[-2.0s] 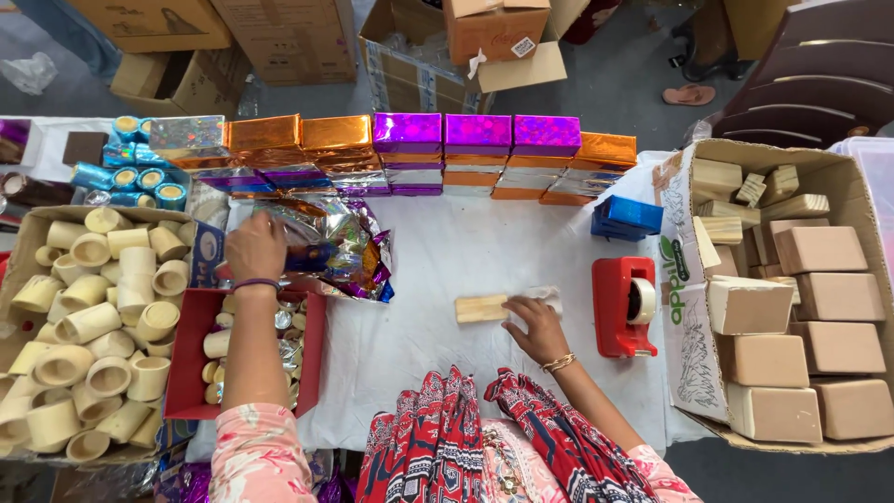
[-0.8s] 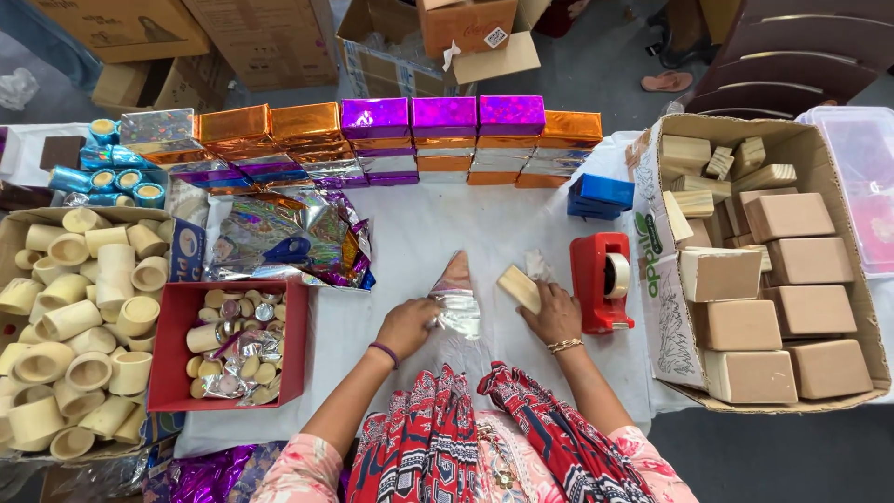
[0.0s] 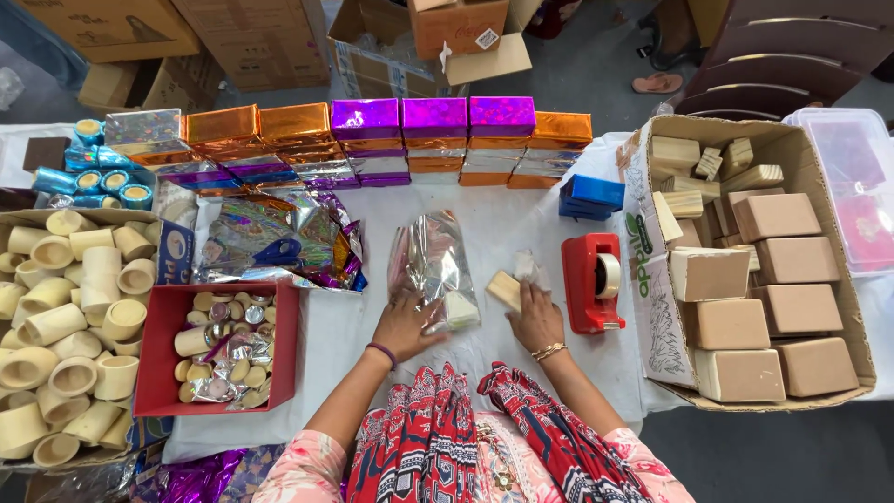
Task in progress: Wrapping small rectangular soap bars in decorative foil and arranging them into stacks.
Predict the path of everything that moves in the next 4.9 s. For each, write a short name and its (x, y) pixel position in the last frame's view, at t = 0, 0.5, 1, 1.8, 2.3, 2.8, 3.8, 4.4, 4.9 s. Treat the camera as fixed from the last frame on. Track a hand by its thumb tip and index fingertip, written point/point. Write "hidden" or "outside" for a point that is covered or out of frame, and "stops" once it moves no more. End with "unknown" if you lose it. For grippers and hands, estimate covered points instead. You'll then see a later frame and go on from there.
pale rectangular bar: (507, 292) (503, 295) (432, 279) (446, 275) (446, 275) hidden hidden hidden hidden
orange and silver foil sheet: (434, 271) (432, 274) (439, 274) (444, 255) (441, 254) (441, 256) (437, 259) stops
left hand: (440, 333)/(436, 300) (446, 330)/(423, 276) (427, 341)/(417, 306) (426, 265)/(419, 269) (425, 266)/(420, 268) (426, 284)/(426, 267) (422, 280)/(422, 272) (422, 271)/(416, 252) (419, 284)/(416, 273)
right hand: (511, 313)/(526, 278) (507, 316)/(515, 285) (446, 295)/(443, 259) (457, 310)/(462, 289) (459, 304)/(479, 271) (460, 283)/(466, 260) (451, 287)/(458, 251) (448, 289)/(447, 276) (446, 286)/(446, 276)

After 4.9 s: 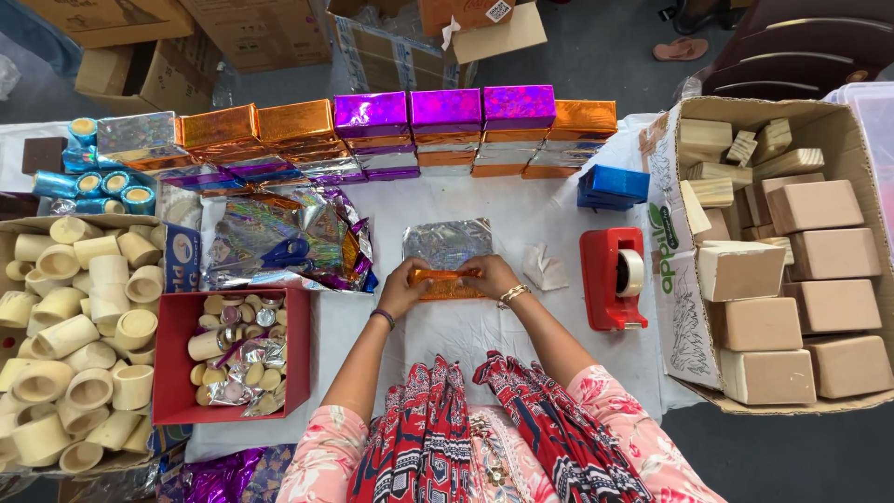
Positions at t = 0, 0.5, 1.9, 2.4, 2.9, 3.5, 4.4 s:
left hand: (431, 281)/(427, 270) (450, 300)/(455, 275) (438, 308)/(435, 285) (440, 303)/(441, 278) stops
right hand: (459, 284)/(459, 273) (459, 277)/(459, 272) (526, 370)/(506, 354) unknown

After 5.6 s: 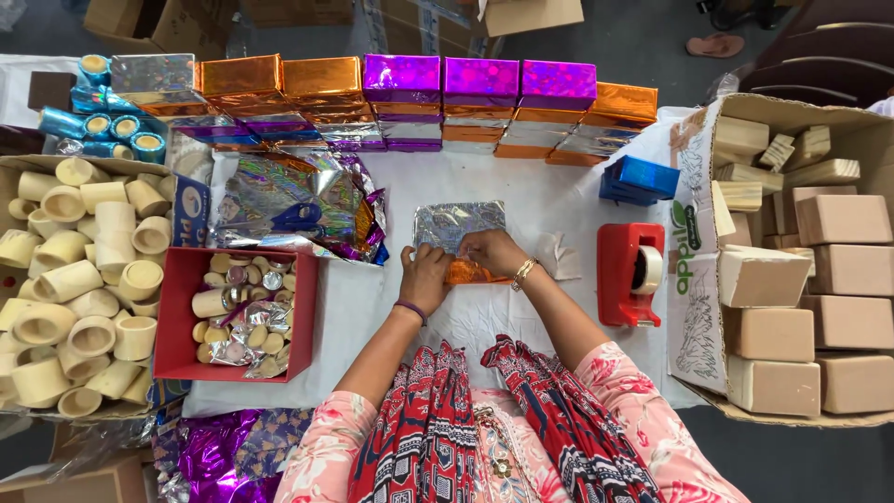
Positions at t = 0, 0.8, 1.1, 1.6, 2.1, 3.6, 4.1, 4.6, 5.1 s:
orange and silver foil sheet: (461, 242) (461, 239) (461, 241) (463, 252) (474, 277) (470, 250) (464, 244) stops
left hand: (450, 285)/(453, 260) (452, 287)/(453, 257) (452, 286)/(453, 256) (433, 232)/(425, 200) (431, 295)/(435, 287) (450, 276)/(454, 257) (443, 269)/(452, 252) stops
right hand: (468, 256)/(463, 252) (472, 275)/(468, 259) (469, 275)/(465, 250) (481, 229)/(478, 190) (505, 283)/(502, 282) (487, 261)/(476, 252) (653, 292)/(658, 287) (653, 310)/(651, 305) (632, 337)/(649, 328)

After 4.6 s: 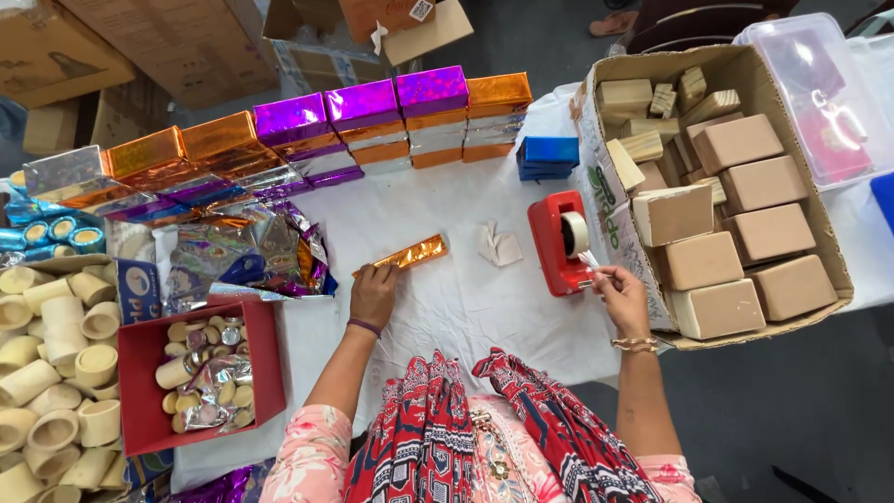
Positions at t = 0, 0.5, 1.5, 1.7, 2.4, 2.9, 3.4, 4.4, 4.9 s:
orange and silver foil sheet: (405, 256) (407, 252) (404, 260) (407, 259) (403, 256) (406, 262) (423, 275) (422, 286) (427, 294)
left hand: (390, 281)/(394, 264) (391, 278)/(395, 262) (397, 282)/(399, 268) (397, 281)/(399, 266) (393, 281)/(396, 266) (402, 277)/(397, 264) (416, 294)/(407, 270) (415, 293)/(409, 271) (414, 285)/(408, 262)
right hand: (596, 274)/(595, 271) (590, 307)/(604, 295) (418, 262)/(438, 246) (419, 263)/(442, 248) (427, 274)/(417, 262) (452, 265)/(450, 243) (435, 288)/(438, 267) (438, 294)/(441, 270) (438, 304)/(439, 275)

